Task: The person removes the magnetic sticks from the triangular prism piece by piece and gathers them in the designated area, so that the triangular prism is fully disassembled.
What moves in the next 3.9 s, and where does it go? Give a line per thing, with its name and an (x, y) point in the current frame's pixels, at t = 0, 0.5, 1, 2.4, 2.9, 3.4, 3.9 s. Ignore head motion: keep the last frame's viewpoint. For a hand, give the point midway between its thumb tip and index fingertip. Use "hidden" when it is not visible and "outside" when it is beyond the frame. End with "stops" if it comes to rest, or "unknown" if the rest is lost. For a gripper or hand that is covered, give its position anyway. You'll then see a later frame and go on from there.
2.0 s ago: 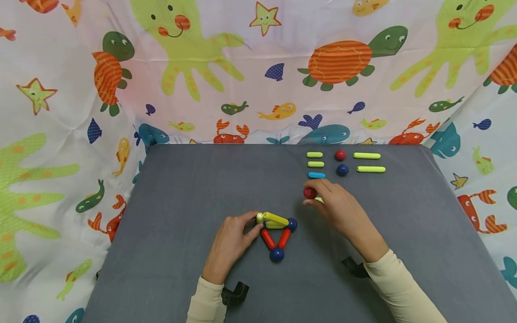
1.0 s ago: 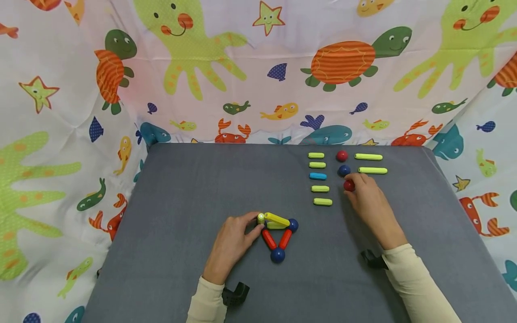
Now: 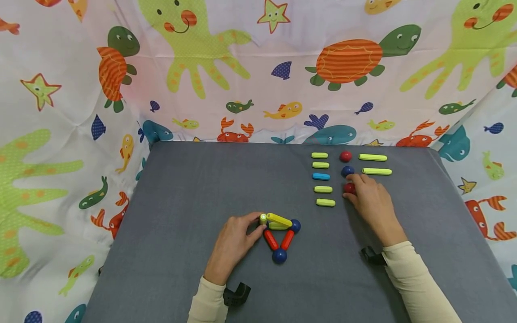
long yellow magnetic stick: (279, 219) (279, 219) (279, 219) (291, 214) (293, 214) (295, 214) (297, 214)
right hand: (346, 187) (317, 196) (292, 210) (291, 222) (293, 222) stops

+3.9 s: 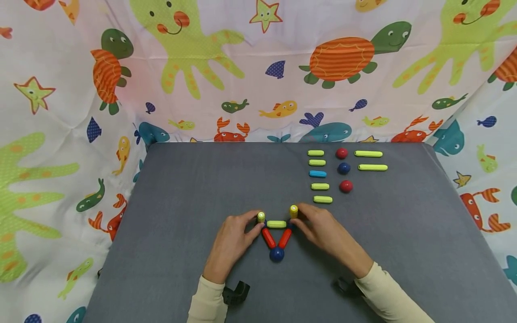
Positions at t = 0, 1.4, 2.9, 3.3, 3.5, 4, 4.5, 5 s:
long yellow magnetic stick: (294, 212) (374, 180) (373, 185) stops
right hand: (294, 219) (373, 185) (373, 187) (347, 187) (320, 192) (269, 212) (261, 220) (264, 228)

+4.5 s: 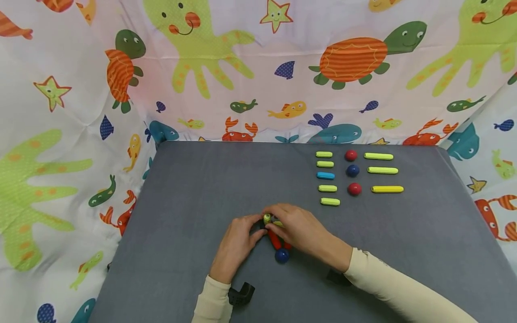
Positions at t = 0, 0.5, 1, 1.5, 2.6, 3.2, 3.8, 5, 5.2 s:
short lime-green magnetic stick: (267, 219) (271, 225) (273, 228) (279, 225) (321, 211) (329, 212) (330, 215) stops
right hand: (267, 221) (270, 228) (272, 228) (278, 226) (321, 214) (329, 213) (328, 215) (297, 228) (295, 229)

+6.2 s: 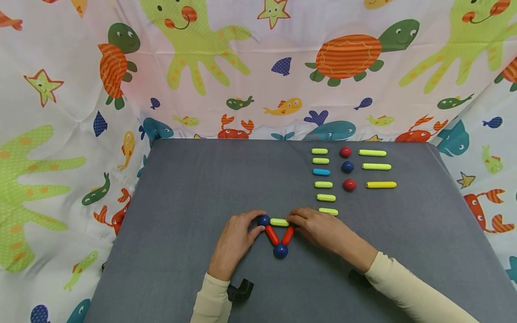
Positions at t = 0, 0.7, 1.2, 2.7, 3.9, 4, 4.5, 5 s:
blue magnetic ball: hidden hidden (298, 216) (355, 204) stops
right hand: (292, 224) (293, 226) (298, 224) (350, 206) (295, 239) (290, 243) stops

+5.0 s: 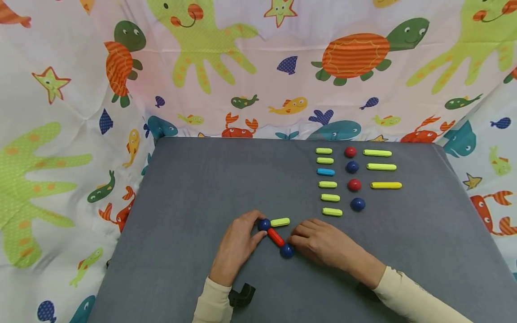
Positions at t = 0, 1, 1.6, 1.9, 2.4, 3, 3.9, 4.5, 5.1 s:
blue magnetic ball: (288, 251) (300, 240) stops
blue magnetic ball: (264, 225) (267, 232) stops
right hand: (294, 244) (310, 237) (328, 228) (330, 225) (330, 226) (303, 225) (278, 224) stops

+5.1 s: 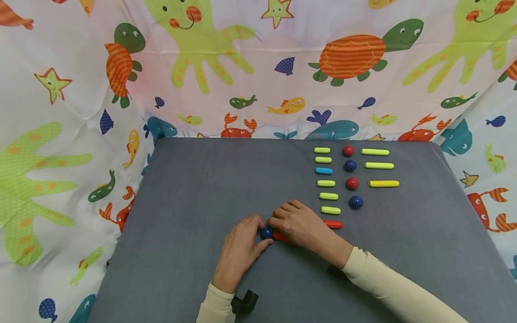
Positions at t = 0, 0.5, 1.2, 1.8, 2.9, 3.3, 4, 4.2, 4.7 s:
short lime-green magnetic stick: hidden hidden (329, 222) (334, 236) (335, 239) (338, 239) (342, 239) stops
right hand: (277, 224) (289, 217) (331, 223) (335, 237) (330, 239) (310, 233) (292, 237) stops

